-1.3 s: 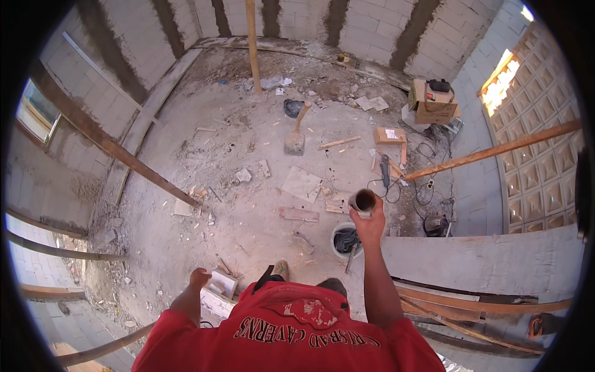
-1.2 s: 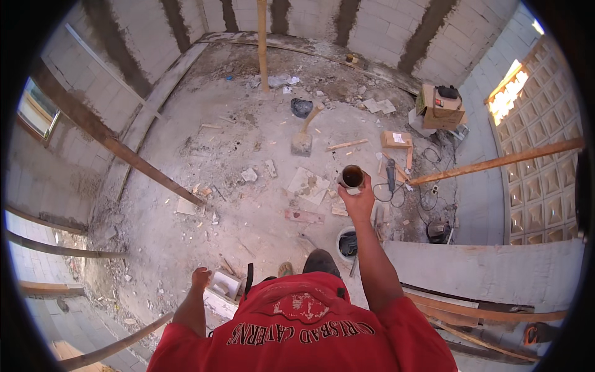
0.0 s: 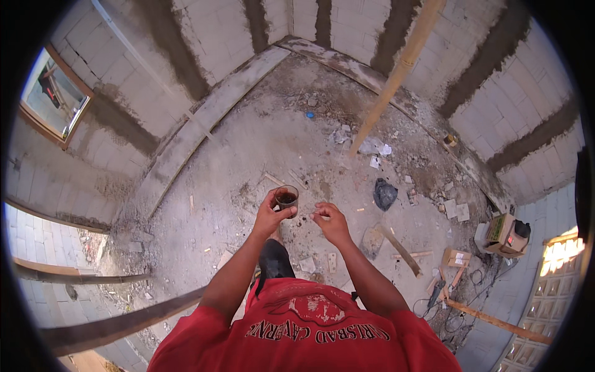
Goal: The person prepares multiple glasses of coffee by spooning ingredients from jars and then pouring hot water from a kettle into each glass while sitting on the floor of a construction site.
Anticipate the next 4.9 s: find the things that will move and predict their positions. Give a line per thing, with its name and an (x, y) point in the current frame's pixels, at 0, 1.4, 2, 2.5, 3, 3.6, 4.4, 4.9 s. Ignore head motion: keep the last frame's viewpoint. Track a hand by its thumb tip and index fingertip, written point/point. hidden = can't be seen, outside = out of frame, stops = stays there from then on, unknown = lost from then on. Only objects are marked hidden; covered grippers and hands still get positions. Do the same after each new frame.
clear drinking glass: (286, 199) (230, 150) hidden hidden (426, 127) (449, 141) (468, 159) (468, 165)
bluish drinking glass: hidden hidden hidden hidden hidden hidden (468, 159) (477, 176)
left hand: (294, 211)/(286, 190) (235, 158)/(237, 155) (307, 115)/(303, 117) (377, 146)/(374, 135) (427, 133)/(421, 125) (449, 145)/(444, 141) (464, 160)/(466, 160) (465, 168)/(466, 165)
right hand: (307, 215)/(312, 204) (353, 229)/(361, 235) (426, 205)/(429, 210) (418, 210)/(401, 204) (447, 226)/(447, 232) (472, 175)/(476, 175) (467, 159)/(473, 158) (476, 176)/(485, 175)

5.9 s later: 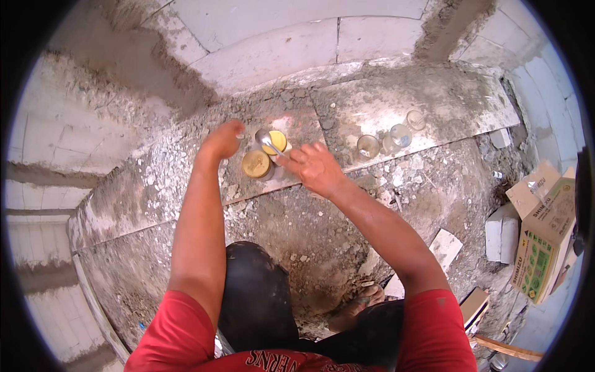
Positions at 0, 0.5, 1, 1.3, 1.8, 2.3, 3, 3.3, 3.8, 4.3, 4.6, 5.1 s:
jar of coffee powder: (259, 167) (237, 158) (367, 120) (336, 115) (342, 144) (346, 137) (349, 141) (346, 140) (349, 140) (333, 137) (333, 137) (350, 137)
golden yellow printed jar lid: (256, 164) (231, 141) (396, 94) (416, 183) (411, 212) stops
metal spoon: (275, 149) (323, 128) (398, 101) (431, 181) (427, 152) (393, 129) (383, 127) (386, 125) (382, 127) (392, 129) (386, 130) (373, 132)
left hand: (237, 148)/(241, 125) (243, 167)/(238, 135) (372, 155)/(363, 95) (346, 141)/(331, 93) (337, 166)/(341, 125) (344, 161)/(346, 119) (347, 167)/(347, 124) (346, 165)/(343, 124) (347, 166)/(346, 125) (333, 161)/(329, 124) (332, 161)/(328, 123) (352, 165)/(349, 122)
right hand: (295, 167)/(278, 156) (284, 112)/(292, 116) (373, 114)/(394, 88) (405, 168)/(415, 158) (426, 152)/(432, 148) (405, 128)/(402, 126) (402, 113)/(391, 124) (413, 111)/(402, 121) (398, 113)/(389, 124) (409, 114)/(402, 123) (373, 140)/(375, 137) (378, 126)/(375, 128)

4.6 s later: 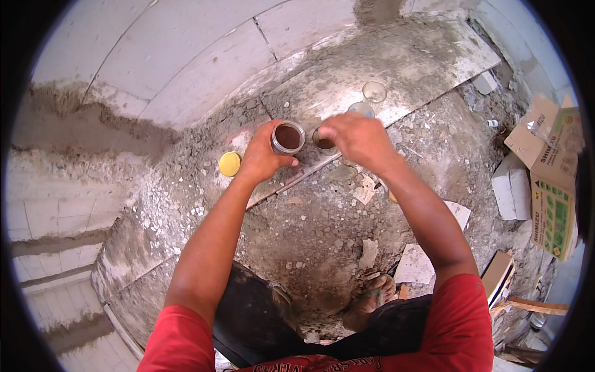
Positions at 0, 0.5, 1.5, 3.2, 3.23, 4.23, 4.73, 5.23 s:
jar of coffee powder: (287, 139) (298, 134) (293, 132) (311, 142) (311, 142) (296, 133) (290, 130) (294, 134)
golden yellow printed jar lid: (391, 196) (391, 196) (391, 196) (391, 196) (391, 196) (391, 196) (391, 196) (375, 182)
metal spoon: (336, 114) (317, 124) (377, 101) (331, 115) (331, 115) (389, 89) (382, 98) (382, 98)
left hand: (294, 163)/(281, 125) (311, 162)/(296, 119) (306, 157)/(288, 116) (317, 169)/(305, 123) (317, 169)/(305, 124) (310, 162)/(292, 119) (306, 158)/(288, 118) (304, 160)/(289, 116)
right hand: (322, 131)/(327, 126) (316, 116)/(317, 118) (394, 84)/(390, 93) (336, 95)/(335, 108) (336, 94)/(335, 108) (395, 79)/(395, 82) (391, 139)/(405, 126) (391, 190)/(392, 170)

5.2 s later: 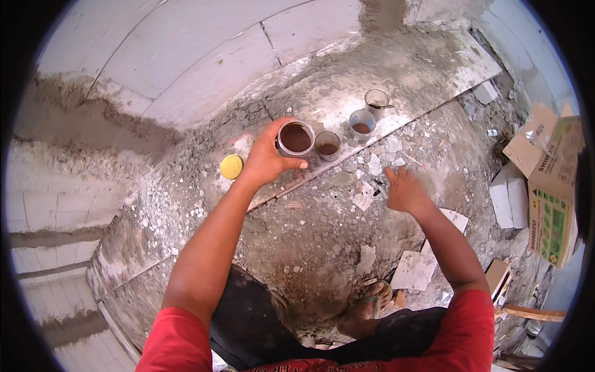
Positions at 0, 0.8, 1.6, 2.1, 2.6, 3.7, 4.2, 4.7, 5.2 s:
jar of coffee powder: (295, 139) (317, 161) (311, 152) (368, 227) outside hidden hidden hidden outside
golden yellow printed jar lid: (380, 185) (334, 156) (329, 149) (373, 223) outside hidden hidden hidden outside
square jar of white sugar: (238, 171) (238, 171) (238, 171) (243, 209) hidden hidden hidden hidden outside
plain yellow jar lid: (232, 166) (232, 166) (232, 166) (309, 321) hidden hidden hidden hidden outside
left hand: (305, 165)/(291, 122) (328, 187)/(330, 144) (309, 176)/(309, 131) (232, 205)/(235, 191) unknown
right hand: (388, 198)/(390, 177) (321, 184)/(325, 140) (321, 175)/(328, 138) (365, 255)/(378, 208) outside unknown

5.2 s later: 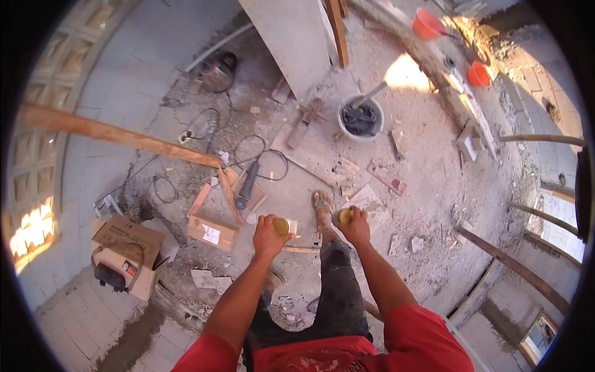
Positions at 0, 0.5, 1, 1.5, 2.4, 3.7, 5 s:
jar of coffee powder: (341, 219) (325, 157) stops
golden yellow printed jar lid: (346, 217) (327, 159) stops
square jar of white sugar: (288, 228) (314, 156) (312, 154) (312, 154) (312, 154) (312, 154) (206, 285)
plain yellow jar lid: (280, 226) (314, 154) (313, 152) (313, 152) (313, 152) (313, 152) (189, 278)
left hand: (293, 236)/(277, 217) (313, 162)/(312, 148) (296, 223)/(289, 210) (240, 323)/(239, 321) (264, 362)/(270, 354) (274, 348)/(261, 348) (180, 348)/(177, 341)
right hand: (340, 220)/(356, 203) (329, 166)/(330, 151) (349, 233)/(358, 229) (356, 217)/(357, 206) (188, 293)/(185, 286) (317, 183)/(323, 162) (167, 345)/(162, 337)

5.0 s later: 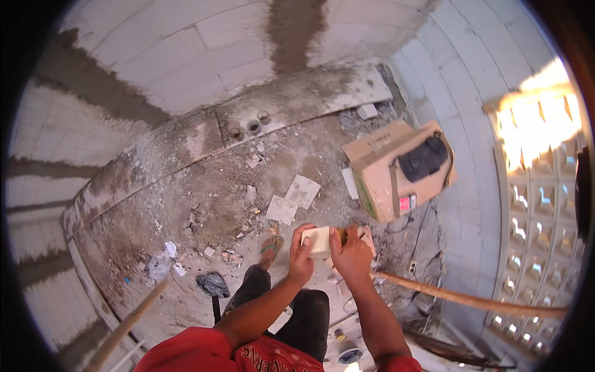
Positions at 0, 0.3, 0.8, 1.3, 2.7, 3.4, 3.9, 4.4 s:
square jar of white sugar: (318, 242) (286, 201) (253, 211) (231, 149) (251, 134) (239, 135) (246, 137) (247, 136)
plain yellow jar lid: (339, 238) (294, 199) (265, 176) (218, 136) (235, 127) (225, 129) (231, 128) (231, 129)
metal spoon: hidden hidden (257, 112) (262, 118) (246, 120) (252, 123) (238, 126) (244, 120)
left hand: (304, 235)/(312, 228) (267, 175)/(279, 174) (240, 163)/(254, 160) (223, 136)/(231, 135) stops
right hand: (330, 234)/(345, 237) (275, 190)/(286, 170) (256, 151)/(256, 152) (264, 123)/(267, 116) (256, 107)/(254, 112) (261, 114)/(262, 115) (246, 117)/(247, 120) (254, 106)/(252, 111)

